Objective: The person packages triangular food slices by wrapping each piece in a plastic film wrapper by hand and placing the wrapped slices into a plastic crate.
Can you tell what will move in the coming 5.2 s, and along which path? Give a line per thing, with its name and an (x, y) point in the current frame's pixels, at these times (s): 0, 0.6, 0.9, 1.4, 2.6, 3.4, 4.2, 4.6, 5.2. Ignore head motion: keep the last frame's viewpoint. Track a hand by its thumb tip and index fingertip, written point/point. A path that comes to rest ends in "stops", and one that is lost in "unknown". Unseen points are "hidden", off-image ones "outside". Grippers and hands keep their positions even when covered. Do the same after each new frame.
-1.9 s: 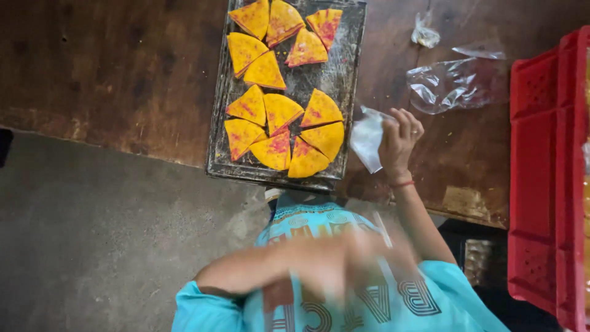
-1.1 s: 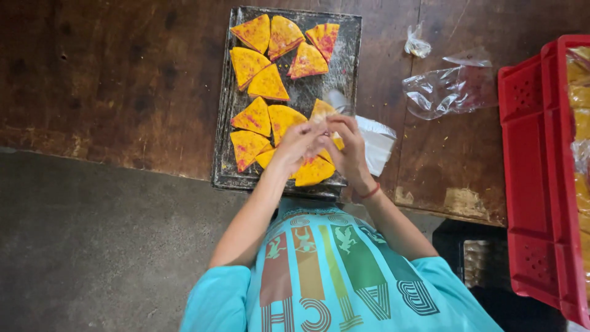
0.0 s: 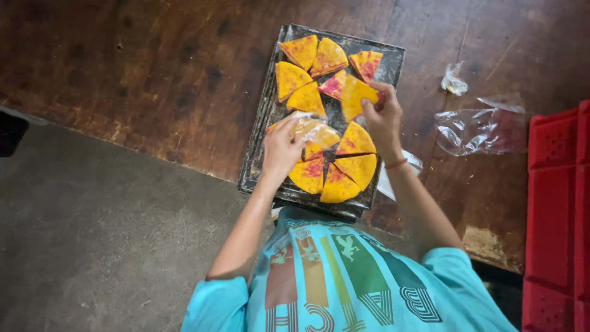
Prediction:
yellow triangular slice: (357, 97) (332, 134) (322, 140) (328, 138) (311, 168) (318, 154) (358, 171) (401, 202) outside
clear plastic wrapper: (313, 131) (334, 125) (322, 128) (329, 129) (311, 157) (321, 151) (355, 164) (395, 200) outside
left hand: (299, 135)/(297, 117) (320, 141)/(329, 110) (318, 133)/(319, 113) (318, 137)/(326, 110) (312, 144)/(316, 148) (328, 150)/(324, 147) (348, 141)/(351, 144) (382, 171)/(384, 162) (367, 172)/(370, 165)
right hand: (365, 101)/(371, 87) (333, 140)/(334, 120) (329, 139)/(327, 121) (329, 142)/(328, 121) (323, 164)/(320, 161) (330, 157)/(326, 152) (370, 169)/(375, 159) (406, 191)/(401, 187) outside

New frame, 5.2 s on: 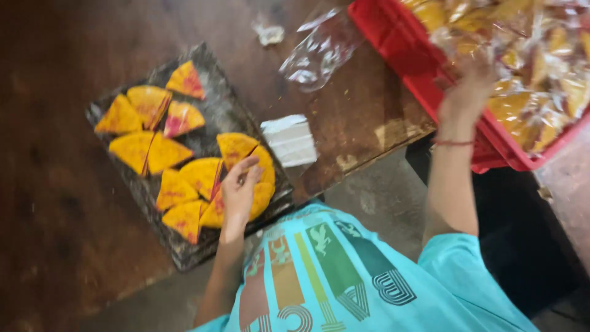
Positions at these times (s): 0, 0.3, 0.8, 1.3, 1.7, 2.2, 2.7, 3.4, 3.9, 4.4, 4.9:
yellow triangular slice with pink tip: (183, 119) (183, 119) (183, 119) (183, 119) (183, 119) (183, 119) (183, 119) (180, 120) (217, 151) (224, 184) (235, 193)
clear plastic wrapper: hidden (278, 133) (284, 112) (272, 121) (253, 142) (247, 169) (232, 184) (212, 208) (241, 203) (221, 184) (220, 191)
left hand: (255, 169)/(255, 160) (240, 178)/(240, 168) (236, 180)/(224, 161) (262, 144)/(266, 139) (235, 153)/(239, 148) (221, 170)/(221, 159) (222, 172)/(223, 171) (203, 221)/(200, 209) (235, 214)/(228, 207) (229, 194)/(219, 172) (219, 205)/(202, 181)
right hand: (464, 63)/(466, 55) (294, 136)/(293, 124) (298, 109)/(298, 113) (290, 115)/(291, 120) (295, 112)/(295, 105) (225, 146)/(240, 149) (221, 160)/(222, 149) (189, 133)/(165, 123) (228, 155)/(220, 144) (241, 199)/(230, 188) (249, 212)/(240, 198)

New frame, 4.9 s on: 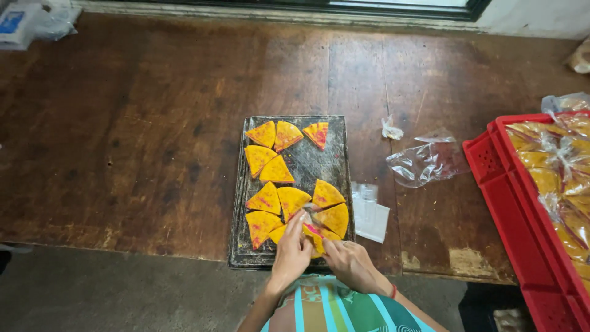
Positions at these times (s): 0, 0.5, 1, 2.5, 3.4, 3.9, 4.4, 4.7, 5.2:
yellow triangular slice with pink tip: (315, 237) (322, 235) (316, 234) (325, 225) (409, 213) hidden hidden hidden hidden
clear plastic wrapper: (312, 228) (322, 230) (318, 226) (324, 220) (413, 213) hidden hidden hidden hidden
clear plastic wrapper: (365, 196) (365, 196) (365, 196) (365, 196) (365, 196) (365, 196) (383, 185) (370, 187) (359, 193)
left hand: (304, 239)/(304, 212) (315, 238)/(322, 214) (307, 213)/(308, 208) (319, 205)/(316, 202) (338, 207)/(340, 203) (321, 218)/(323, 213) (310, 232)/(311, 224) (339, 213)/(329, 191) (335, 197)/(338, 194)
right hand: (325, 259)/(324, 243) (338, 241)/(326, 220) (337, 220)/(336, 221) (326, 209)/(321, 207) (441, 211)/(438, 217) (466, 215)/(469, 215) (381, 196)/(381, 197) (375, 199)/(374, 195) (384, 200)/(385, 194)

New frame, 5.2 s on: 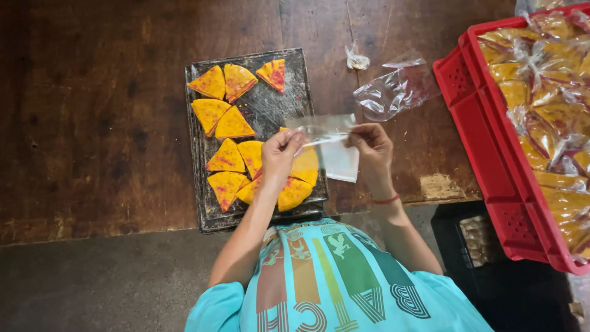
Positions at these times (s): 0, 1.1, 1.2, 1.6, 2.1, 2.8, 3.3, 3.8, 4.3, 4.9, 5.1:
yellow triangular slice with red streaks: (272, 74) (272, 74) (272, 74) (272, 74) (277, 63) (265, 159) (274, 160) (278, 159) (255, 144) (273, 178) (265, 183)
clear plastic wrapper: (321, 134) (283, 186) (279, 187) (247, 168) (242, 195) (263, 172) (274, 169) (278, 150) (261, 146) (270, 172) (264, 174)
left hand: (301, 136)/(303, 132) (280, 162)/(279, 156) (275, 167)/(273, 156) (239, 177)/(243, 166) (238, 195)/(234, 184) (266, 167)/(257, 139) (275, 163)/(270, 140) (265, 148)/(264, 144) (256, 149)/(254, 147) (269, 165)/(267, 161) (263, 164)/(262, 154)
right hand: (353, 133)/(355, 126) (282, 169)/(283, 158) (278, 173)/(278, 165) (286, 111)/(289, 106) (274, 67)/(282, 49) (278, 172)/(268, 149) (287, 167)/(280, 153) (298, 140)/(298, 139) (287, 151)/(284, 149) (276, 151)/(272, 149) (273, 150)/(269, 150)

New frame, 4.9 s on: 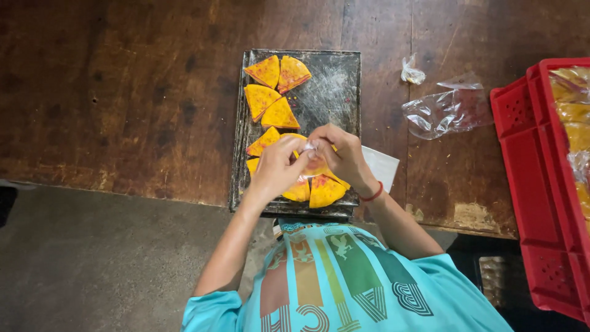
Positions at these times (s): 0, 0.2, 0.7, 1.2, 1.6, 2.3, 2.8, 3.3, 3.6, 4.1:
yellow triangular slice with red streaks: (313, 162) (309, 165) (333, 160) (429, 169) (470, 171) hidden hidden hidden hidden hidden
clear plastic wrapper: (312, 156) (306, 157) (316, 159) (366, 174) (395, 179) hidden hidden hidden hidden hidden
clear plastic wrapper: hidden hidden hidden hidden hidden (367, 182) (349, 181) (344, 174) (330, 167) (303, 167)
left hand: (309, 151)/(307, 147) (304, 148)/(306, 138) (319, 144)/(321, 142) (369, 161)/(367, 161) (374, 158)/(374, 159) (371, 175)/(376, 167) (346, 163)/(351, 138) (330, 161)/(333, 157) (321, 168)/(322, 167) (293, 170)/(294, 163)
right hand: (318, 139)/(315, 137) (315, 138)/(311, 137) (322, 148)/(324, 141) (378, 166)/(382, 159) (438, 179)/(429, 177) (445, 178)/(437, 172) (374, 162)/(370, 153) (359, 154)/(355, 155) (341, 162)/(351, 149) (337, 149)/(353, 137)

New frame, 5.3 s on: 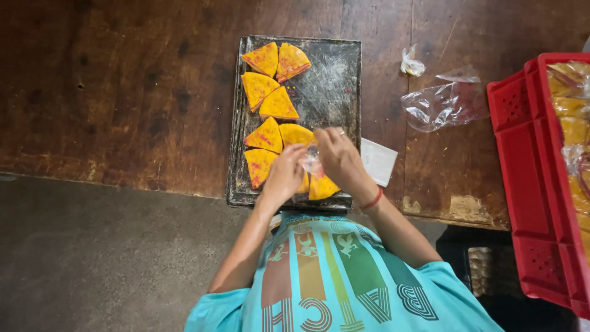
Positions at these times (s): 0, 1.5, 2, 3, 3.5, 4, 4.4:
yellow triangular slice: (315, 166) (309, 117) (293, 118) (315, 161) (324, 160) (345, 175) (374, 197)
clear plastic wrapper: (311, 164) (317, 129) (295, 124) (315, 154) (324, 154) (349, 171) (376, 193)
left hand: (299, 163)/(305, 146) (308, 152)/(310, 147) (293, 136)/(298, 139) (315, 144)/(317, 145) (311, 140)/(313, 142) (330, 156)/(334, 152) (370, 191)/(372, 173)
right hand: (321, 148)/(316, 136) (341, 149)/(338, 149) (313, 155)/(308, 149) (316, 153)/(313, 147) (346, 140)/(341, 141) (370, 139)/(362, 140) (387, 185)/(385, 177)

